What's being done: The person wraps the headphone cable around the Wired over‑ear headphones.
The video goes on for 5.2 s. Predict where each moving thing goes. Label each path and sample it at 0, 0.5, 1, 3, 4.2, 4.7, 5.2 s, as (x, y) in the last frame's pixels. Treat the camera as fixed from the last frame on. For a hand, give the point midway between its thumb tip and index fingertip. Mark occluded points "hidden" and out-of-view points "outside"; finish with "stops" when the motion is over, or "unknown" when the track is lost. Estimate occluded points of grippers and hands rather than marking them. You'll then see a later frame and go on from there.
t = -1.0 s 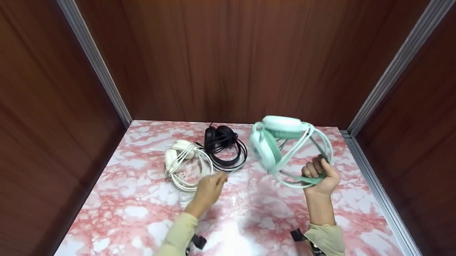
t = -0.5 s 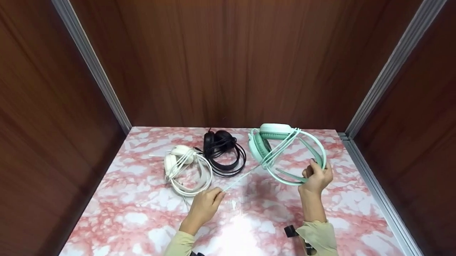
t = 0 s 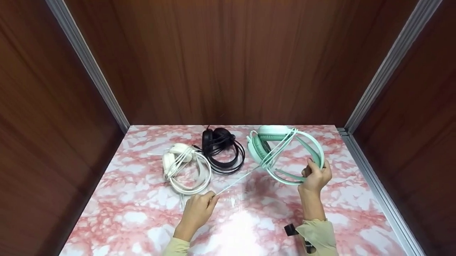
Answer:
mint green wired headphones: (285, 154) (285, 157) (285, 160) (252, 172) (246, 181) (250, 200) (257, 197)
left hand: (219, 198) (220, 198) (213, 194) (239, 186) (231, 190) (232, 198) (240, 189)
right hand: (314, 158) (313, 156) (312, 155) (288, 173) (269, 194) (265, 189) (273, 183)

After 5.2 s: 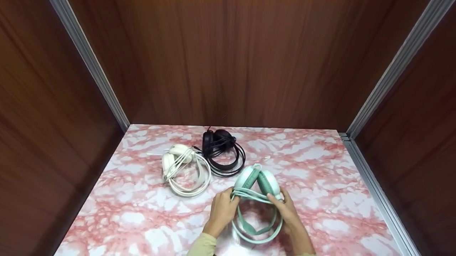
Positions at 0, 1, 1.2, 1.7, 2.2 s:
mint green wired headphones: (256, 201) (278, 167) (280, 164) (280, 164) hidden
left hand: (240, 193) (236, 206) (231, 215) (231, 219) unknown
right hand: (274, 188) (293, 160) stops

